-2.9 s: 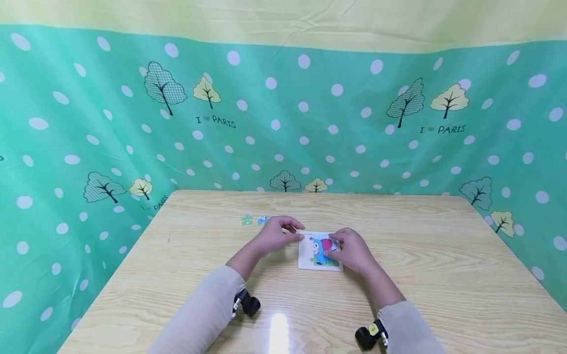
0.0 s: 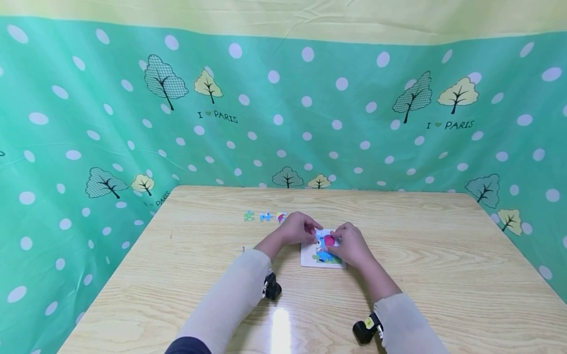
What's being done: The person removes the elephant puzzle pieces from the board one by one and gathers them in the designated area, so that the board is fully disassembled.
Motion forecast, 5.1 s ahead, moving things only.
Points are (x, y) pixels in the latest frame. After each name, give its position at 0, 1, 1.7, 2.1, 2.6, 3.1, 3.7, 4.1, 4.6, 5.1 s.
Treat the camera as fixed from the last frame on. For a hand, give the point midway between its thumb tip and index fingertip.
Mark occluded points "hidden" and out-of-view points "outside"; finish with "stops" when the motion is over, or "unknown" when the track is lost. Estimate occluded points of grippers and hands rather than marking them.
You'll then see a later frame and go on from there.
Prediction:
pale blue puzzle piece with pink corner: (322, 234) (311, 233) (295, 232) (287, 234) (272, 234) (258, 232) (249, 230) stops
left hand: (316, 237) (304, 232) (289, 232) (279, 234) (264, 235) (250, 232) (240, 231) (240, 232) (248, 229) (261, 228)

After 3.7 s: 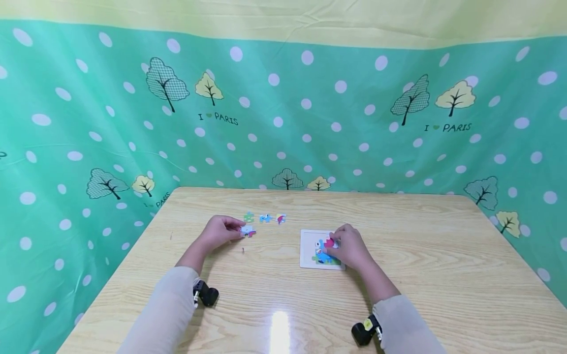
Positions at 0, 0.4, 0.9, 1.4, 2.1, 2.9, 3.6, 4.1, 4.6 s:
left hand: (239, 232) (239, 233) (247, 229) (261, 229) (277, 228) (295, 231) (316, 245) (320, 249) (317, 251)

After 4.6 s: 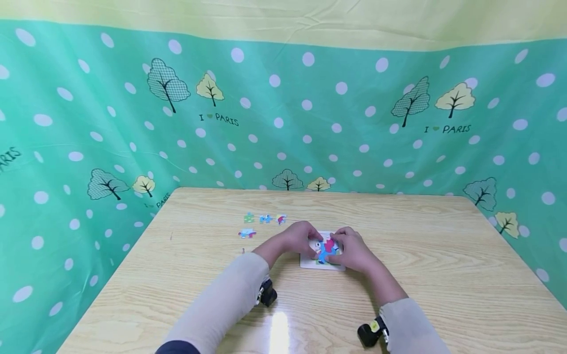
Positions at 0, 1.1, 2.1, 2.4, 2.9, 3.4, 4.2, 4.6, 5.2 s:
blue puzzle piece with elephant eye: (321, 247) (320, 245) (320, 245) (320, 245) (319, 244) (312, 242) (299, 240) (290, 239) (274, 236)
left hand: (318, 251) (318, 251) (319, 250) (319, 250) (318, 251) (311, 248) (298, 244) (288, 243) (271, 238)

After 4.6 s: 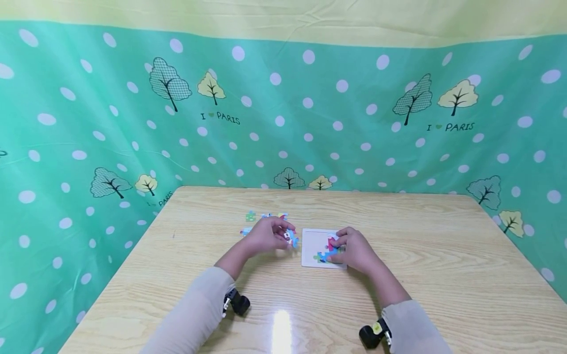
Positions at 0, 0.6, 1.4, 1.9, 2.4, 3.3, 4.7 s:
blue puzzle piece with elephant eye: (291, 238) (275, 234) (269, 232) stops
left hand: (289, 242) (272, 237) (264, 234) (261, 232) (265, 229) (277, 233) (308, 237)

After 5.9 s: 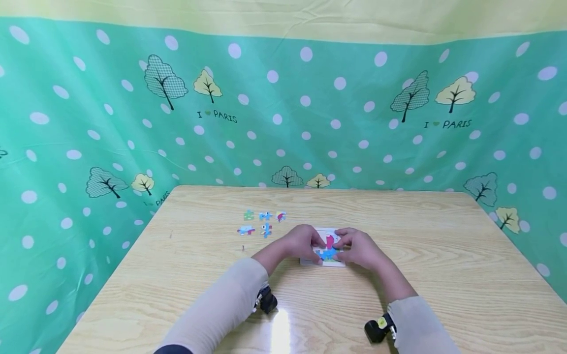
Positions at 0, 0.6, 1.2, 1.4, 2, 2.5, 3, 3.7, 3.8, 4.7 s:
blue and green puzzle piece with elephant legs: (323, 256) (322, 254) (322, 252) (320, 250) (309, 244) (300, 240) (291, 233) (285, 228) stops
left hand: (321, 258) (321, 260) (321, 257) (318, 255) (305, 249) (297, 245) (289, 235) (281, 230) stops

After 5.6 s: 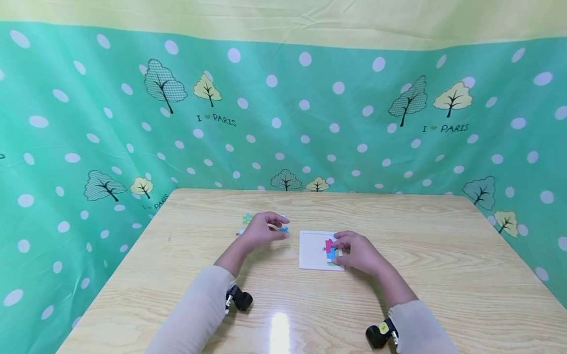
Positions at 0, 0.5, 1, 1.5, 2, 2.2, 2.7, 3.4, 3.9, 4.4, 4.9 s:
left hand: (285, 230) (294, 234) (308, 238) (320, 238) (324, 239) (323, 242) (326, 246) (326, 248) (326, 248) (327, 242) (327, 243)
right hand: (330, 256) (334, 249) stops

